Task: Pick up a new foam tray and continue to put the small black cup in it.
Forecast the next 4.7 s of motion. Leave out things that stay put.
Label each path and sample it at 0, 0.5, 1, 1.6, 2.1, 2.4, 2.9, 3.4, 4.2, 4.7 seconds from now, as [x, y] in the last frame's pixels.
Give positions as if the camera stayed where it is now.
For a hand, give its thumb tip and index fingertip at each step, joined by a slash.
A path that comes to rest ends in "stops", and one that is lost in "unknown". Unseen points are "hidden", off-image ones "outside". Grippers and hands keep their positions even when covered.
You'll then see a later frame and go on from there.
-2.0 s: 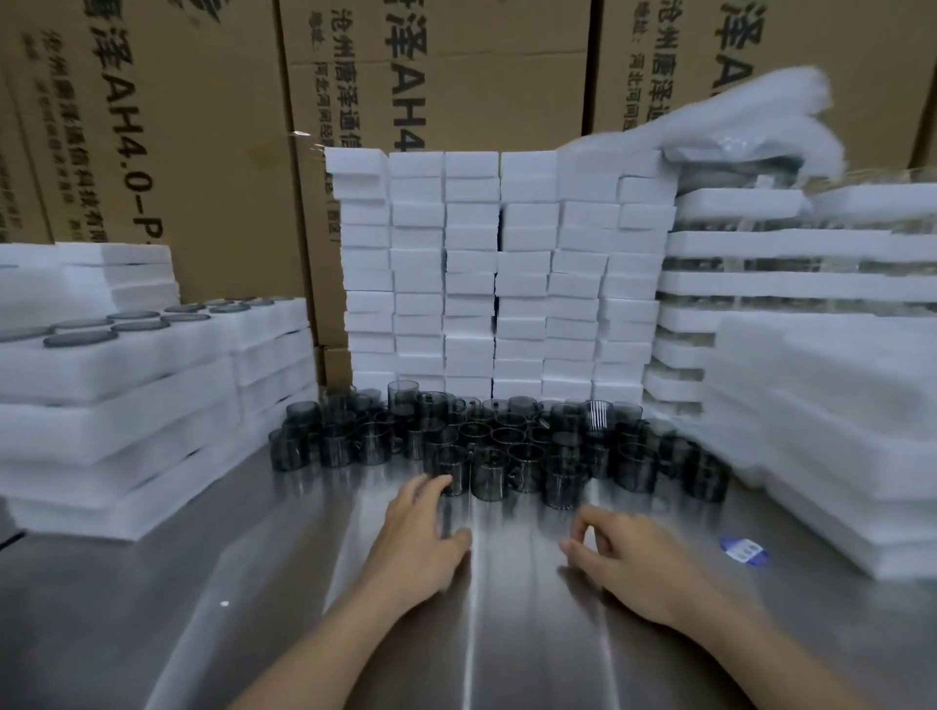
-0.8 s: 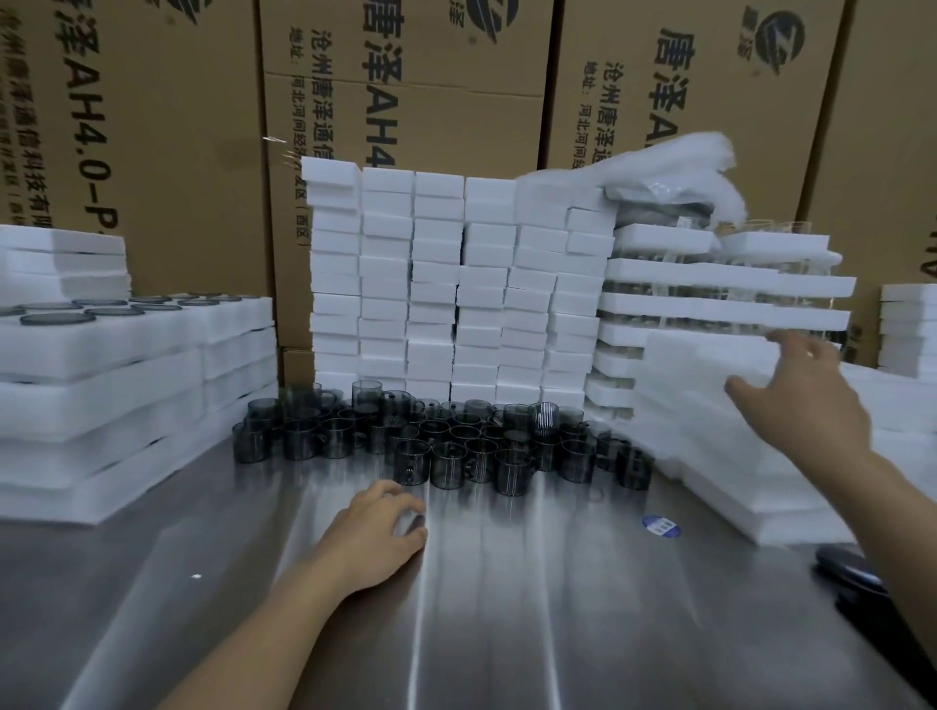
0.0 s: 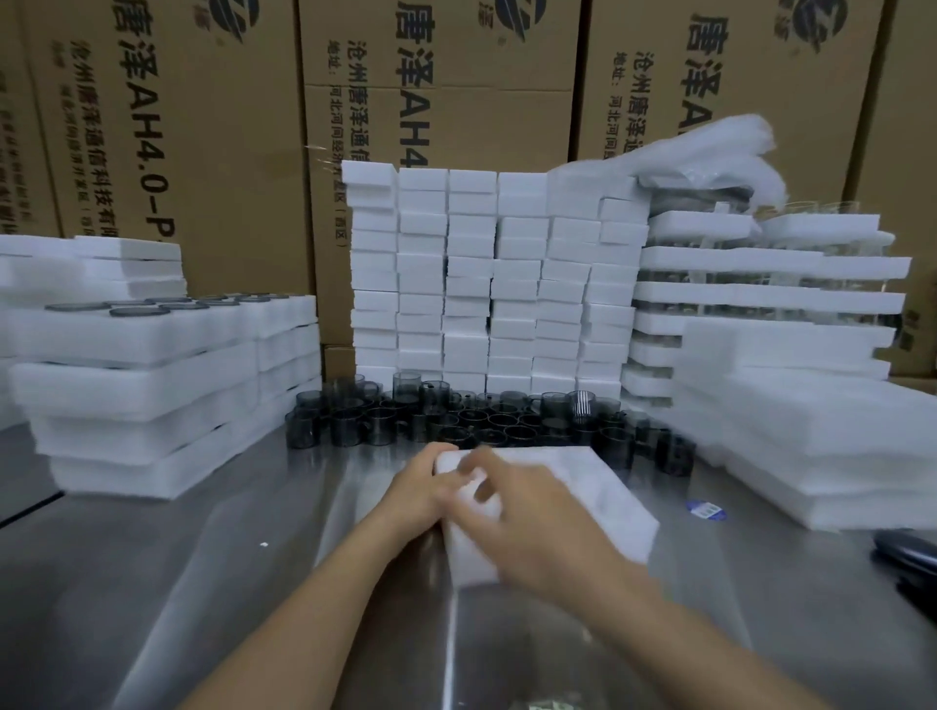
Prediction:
white foam tray with cup slots: [553, 507] [524, 518] [521, 526] [517, 524] stops
small black glass cup: [452, 438] [452, 438] [452, 438] [452, 438] [452, 438] [452, 438] [454, 446] [426, 453] [416, 452] [452, 339]
left hand: [475, 462]/[468, 445] [435, 474]/[448, 434] [444, 474]/[453, 459] [411, 436]/[429, 437] [443, 410]/[466, 456] [437, 412]/[457, 452] [442, 427]/[457, 462] [400, 464]/[410, 455] [387, 451]/[398, 463] [425, 367]/[433, 357]
right hand: [436, 492]/[457, 472] [610, 457]/[616, 505] [586, 465]/[617, 505] [582, 459]/[577, 478] [577, 472]/[576, 494] stops

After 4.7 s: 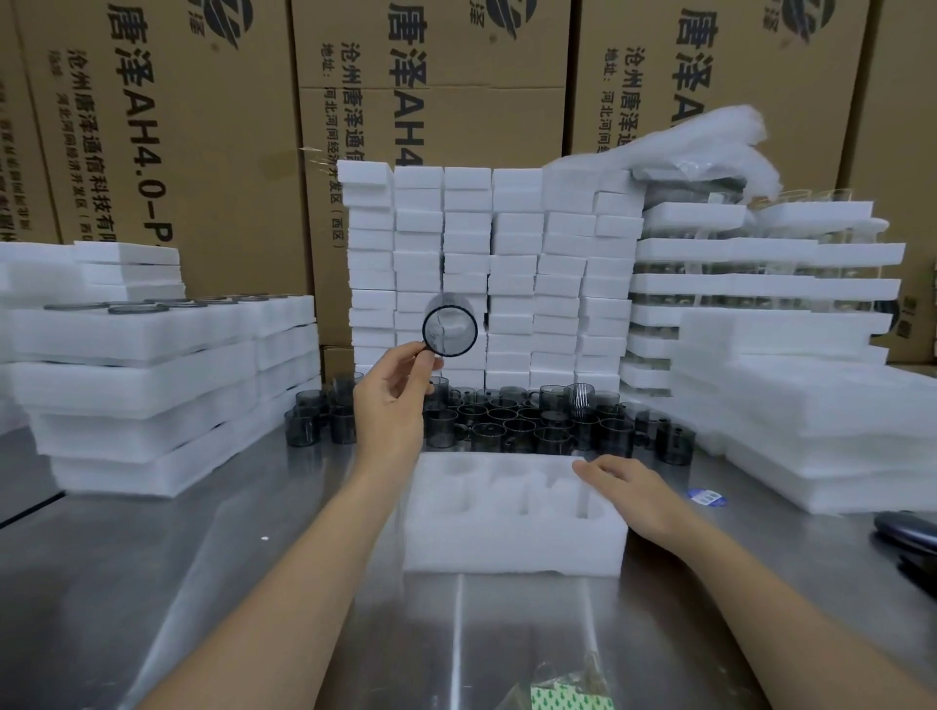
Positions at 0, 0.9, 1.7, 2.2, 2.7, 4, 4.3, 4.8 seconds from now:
small black glass cup: [449, 329] [443, 356] [526, 418] [529, 426] [535, 422] [527, 423] [526, 429] [536, 437]
left hand: [423, 356]/[430, 347] [452, 394]/[465, 402] [489, 404]/[495, 432] [494, 409]/[505, 404] [522, 444]/[518, 391] [527, 450]/[510, 397] [525, 457]/[516, 388] [530, 462]/[527, 402]
right hand: [577, 459]/[577, 481] [577, 457]/[577, 481] [562, 444]/[561, 432] [537, 462]/[554, 411] [537, 452]/[552, 398] [536, 458]/[548, 404] [538, 462]/[551, 416] [535, 469]/[550, 421]

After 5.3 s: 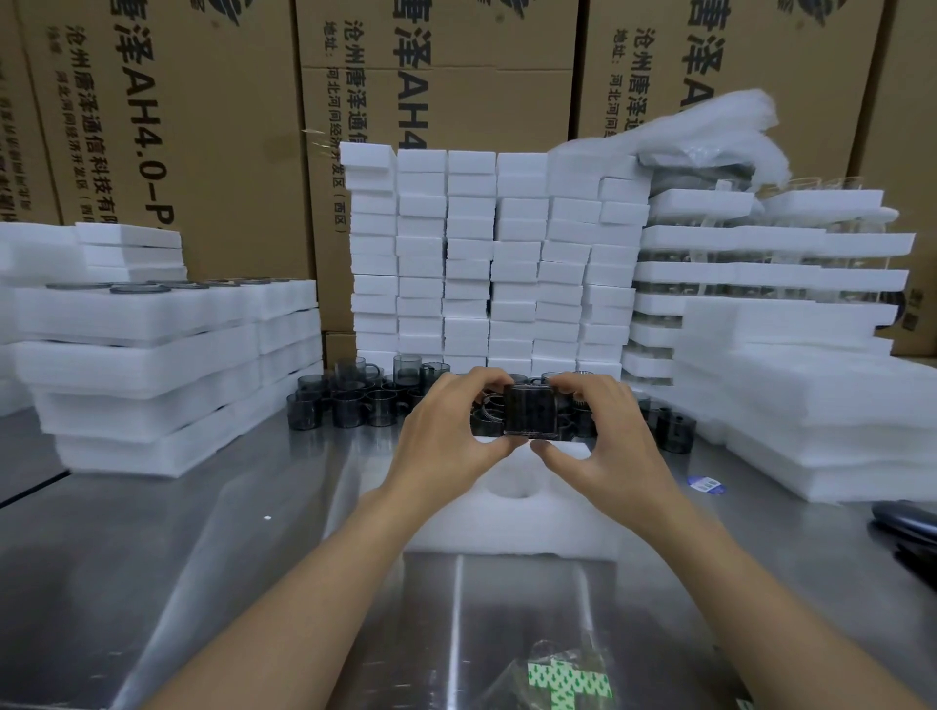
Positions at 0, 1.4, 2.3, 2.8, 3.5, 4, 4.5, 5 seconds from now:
white foam tray with cup slots: [512, 499] [519, 538] stops
small black glass cup: [530, 410] [578, 411] [551, 443] [554, 454] [556, 455] [553, 465] stops
left hand: [523, 435]/[510, 387] [509, 465]/[497, 454] [519, 438]/[527, 421] [523, 465]/[537, 436] [515, 468]/[533, 435] [517, 470]/[534, 452] [517, 472]/[539, 458] [501, 469]/[511, 461]
right hand: [538, 443]/[549, 385] [552, 434]/[581, 443] [534, 431]/[546, 423] [536, 439]/[567, 441] [536, 446]/[577, 443] [532, 461]/[571, 461] [537, 462]/[567, 463] [542, 458]/[552, 453]

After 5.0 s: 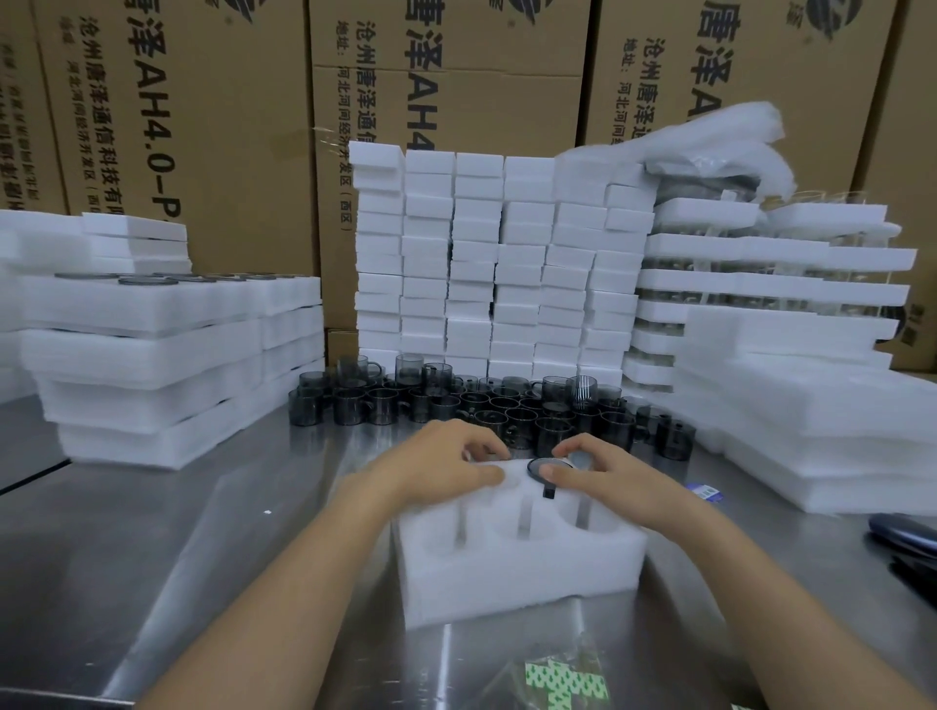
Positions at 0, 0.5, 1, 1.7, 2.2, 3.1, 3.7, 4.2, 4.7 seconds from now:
white foam tray with cup slots: [520, 537] [520, 524] [528, 505] [537, 507] [537, 506] [543, 504] [551, 504] stops
small black glass cup: [550, 470] [563, 467] [586, 459] [586, 459] [586, 459] [586, 459] [586, 459] hidden hidden
small black glass cup: [556, 389] [556, 389] [556, 389] [556, 389] [556, 389] [553, 391] [555, 358] [538, 368] [527, 372]
left hand: [502, 471]/[512, 463] [486, 449]/[475, 471] [464, 439]/[469, 439] [452, 445]/[450, 461] [443, 442]/[445, 469] [449, 440]/[441, 475] [459, 410]/[471, 389] [480, 376]/[476, 335] [480, 371]/[482, 362]
right hand: [543, 461]/[553, 456] [553, 471]/[572, 466] [576, 439]/[591, 452] [693, 376]/[695, 362] [788, 371]/[840, 390] [554, 402]/[565, 395] [554, 381]/[559, 380] [549, 385]/[550, 383] [535, 392]/[559, 341]

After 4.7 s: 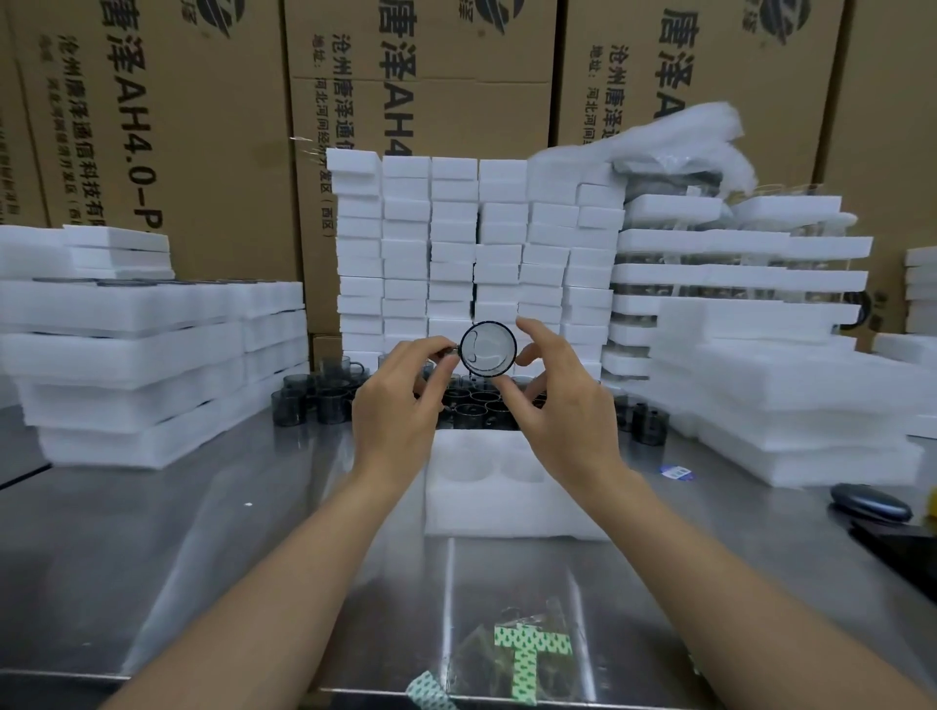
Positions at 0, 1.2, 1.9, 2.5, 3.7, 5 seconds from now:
small black glass cup: [488, 348] [481, 364] [475, 374] [484, 365] [470, 372] [540, 399]
left hand: [449, 355]/[452, 348] [467, 391]/[481, 415] [441, 362]/[446, 393] [432, 356]/[451, 373] [458, 350]/[477, 370] [485, 437]/[470, 416]
right hand: [503, 375]/[524, 325] [492, 379]/[503, 342] [466, 395]/[499, 363] [481, 380]/[504, 366] [487, 369]/[470, 387] [533, 375]/[537, 391]

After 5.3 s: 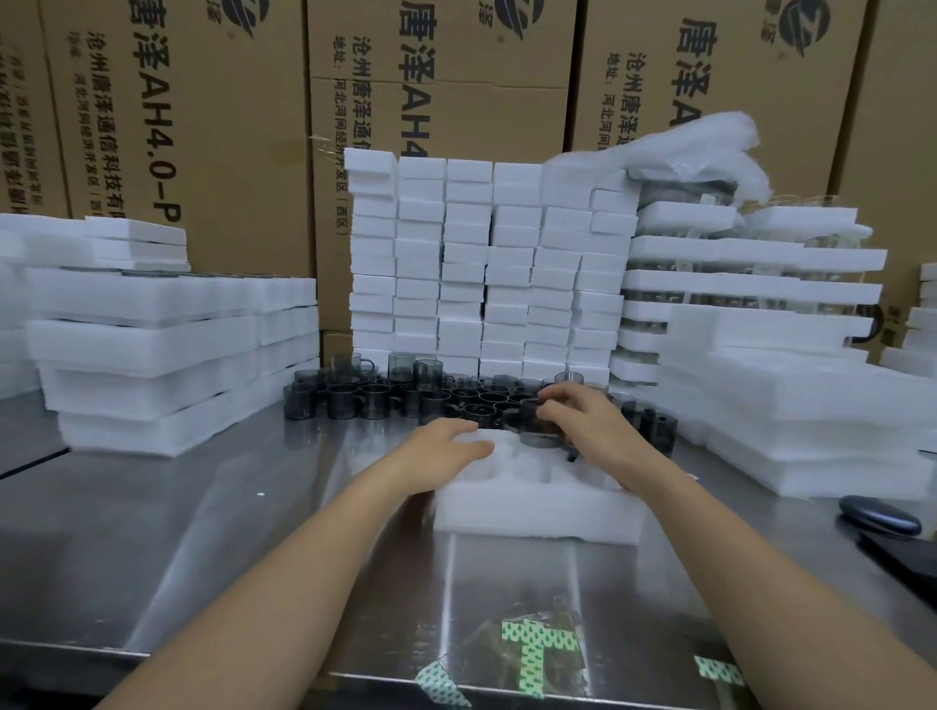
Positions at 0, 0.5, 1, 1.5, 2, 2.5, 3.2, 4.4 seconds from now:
white foam tray with cup slots: [539, 485] [537, 484] [539, 485] [538, 483] [538, 484] [537, 484] [521, 491] [509, 500]
small black glass cup: [539, 420] [535, 428] [531, 417] [530, 431] [530, 440] [528, 442] [507, 448] [507, 448]
left hand: [491, 438]/[480, 420] [489, 441]/[507, 434] [490, 445]/[514, 445] [490, 447]/[510, 449] [494, 450]/[517, 448] [494, 451]/[516, 440] [447, 413]/[458, 425] [408, 402]/[423, 412]
right hand: [541, 405]/[534, 398] [534, 425]/[527, 395] [520, 444]/[515, 397] [522, 442]/[515, 401] [523, 431]/[512, 423] [513, 435]/[522, 422] [576, 397]/[565, 434] [571, 413]/[572, 416]

